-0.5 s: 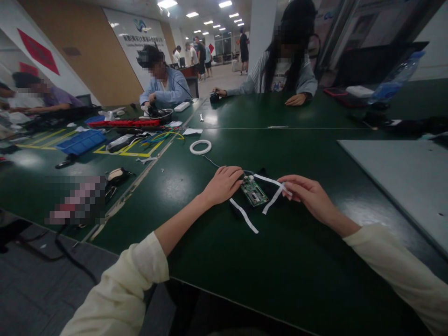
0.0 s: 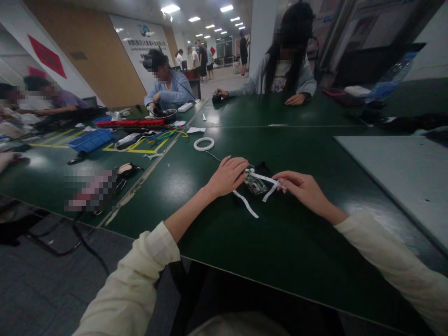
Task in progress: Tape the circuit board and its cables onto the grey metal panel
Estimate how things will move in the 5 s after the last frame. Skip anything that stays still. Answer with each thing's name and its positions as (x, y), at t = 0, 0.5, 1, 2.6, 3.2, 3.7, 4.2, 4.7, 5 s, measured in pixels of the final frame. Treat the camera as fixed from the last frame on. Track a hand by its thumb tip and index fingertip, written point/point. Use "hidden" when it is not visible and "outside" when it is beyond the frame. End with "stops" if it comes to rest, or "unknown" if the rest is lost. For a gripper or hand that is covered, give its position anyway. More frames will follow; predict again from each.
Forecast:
grey metal panel: (406, 182) (406, 182) (406, 182) (401, 188) (377, 190) (360, 195) (361, 203) (364, 206) (363, 206)
white tape strip: (264, 178) (258, 192) (241, 175) (216, 157) (216, 155) (225, 157) (231, 162) (225, 154) (219, 154)
left hand: (246, 176)/(249, 166) (252, 183)/(256, 174) (236, 163)/(244, 168) (227, 154)/(237, 164) (228, 156)/(238, 166) (234, 161)/(241, 166) (242, 168)/(249, 170) (238, 163)/(250, 171) (237, 161)/(252, 166)
right hand: (280, 181)/(272, 179) (271, 193)/(261, 183) (269, 194)/(261, 176) (334, 172)/(333, 170) (301, 182)/(299, 183) (286, 190)/(287, 194) (282, 192)/(284, 196) stops

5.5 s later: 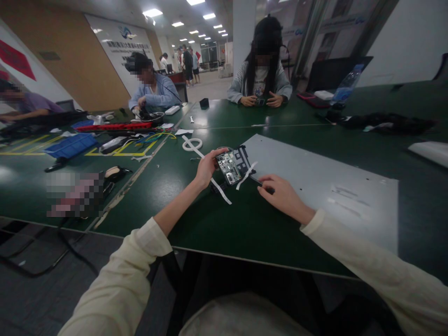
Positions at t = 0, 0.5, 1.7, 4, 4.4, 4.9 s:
grey metal panel: (315, 188) (296, 189) (272, 190) (255, 190) stops
green circuit board on black bracket with cables: (232, 167) (227, 163) (234, 182) (223, 193) (237, 183) (237, 185)
white tape strip: (194, 147) (186, 143) (220, 155) (239, 173) (256, 166) (258, 170)
left hand: (215, 151)/(227, 150) (209, 147)/(222, 145) (231, 165)/(238, 166) (232, 170)/(235, 165) (247, 163)/(253, 160) (248, 164)/(255, 161)
right hand: (258, 189)/(261, 195) (250, 205)/(256, 213) (294, 169)/(301, 164) (280, 167)/(282, 156) (279, 168)/(278, 157) (279, 167)/(277, 158)

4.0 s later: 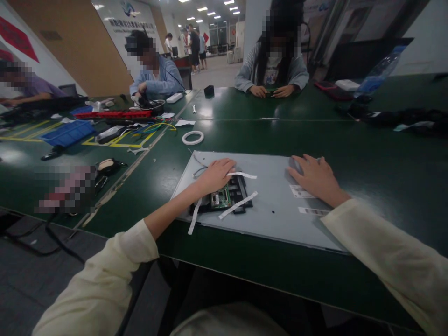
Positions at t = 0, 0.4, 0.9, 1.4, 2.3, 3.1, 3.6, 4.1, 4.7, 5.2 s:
green circuit board on black bracket with cables: (223, 196) (240, 185) (240, 186) (249, 191) (250, 189) (250, 190) (250, 189) (250, 185) stops
white tape strip: (242, 175) (263, 167) (264, 172) (278, 173) (280, 173) (272, 175) (291, 153) (287, 151) (280, 153) (279, 154)
left hand: (234, 171)/(238, 165) (253, 164)/(259, 160) (254, 164)/(262, 161) (264, 167)/(270, 166) (266, 166)/(271, 166) (266, 168)/(268, 166) (270, 169)/(269, 163) (250, 182)/(260, 165) (245, 200)/(261, 170) (247, 168)/(248, 157)
right hand: (290, 169)/(294, 157) (289, 170)/(288, 158) (290, 170)/(288, 159) (289, 170)/(286, 159) (292, 164)/(288, 157) (283, 176)/(275, 172) (298, 163)/(292, 161) (278, 186)/(272, 166) (275, 191)/(268, 170) (275, 190)/(268, 170)

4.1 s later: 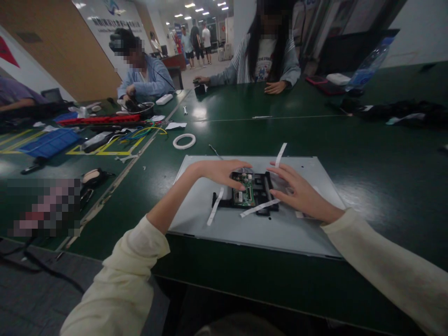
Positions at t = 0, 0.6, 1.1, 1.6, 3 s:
white tape strip: (281, 154) (274, 156) (273, 157) hidden (271, 158)
left hand: (244, 189)/(254, 169) (239, 209)/(256, 174) (241, 174)/(241, 160) (219, 168)/(220, 166) (239, 197)/(248, 177)

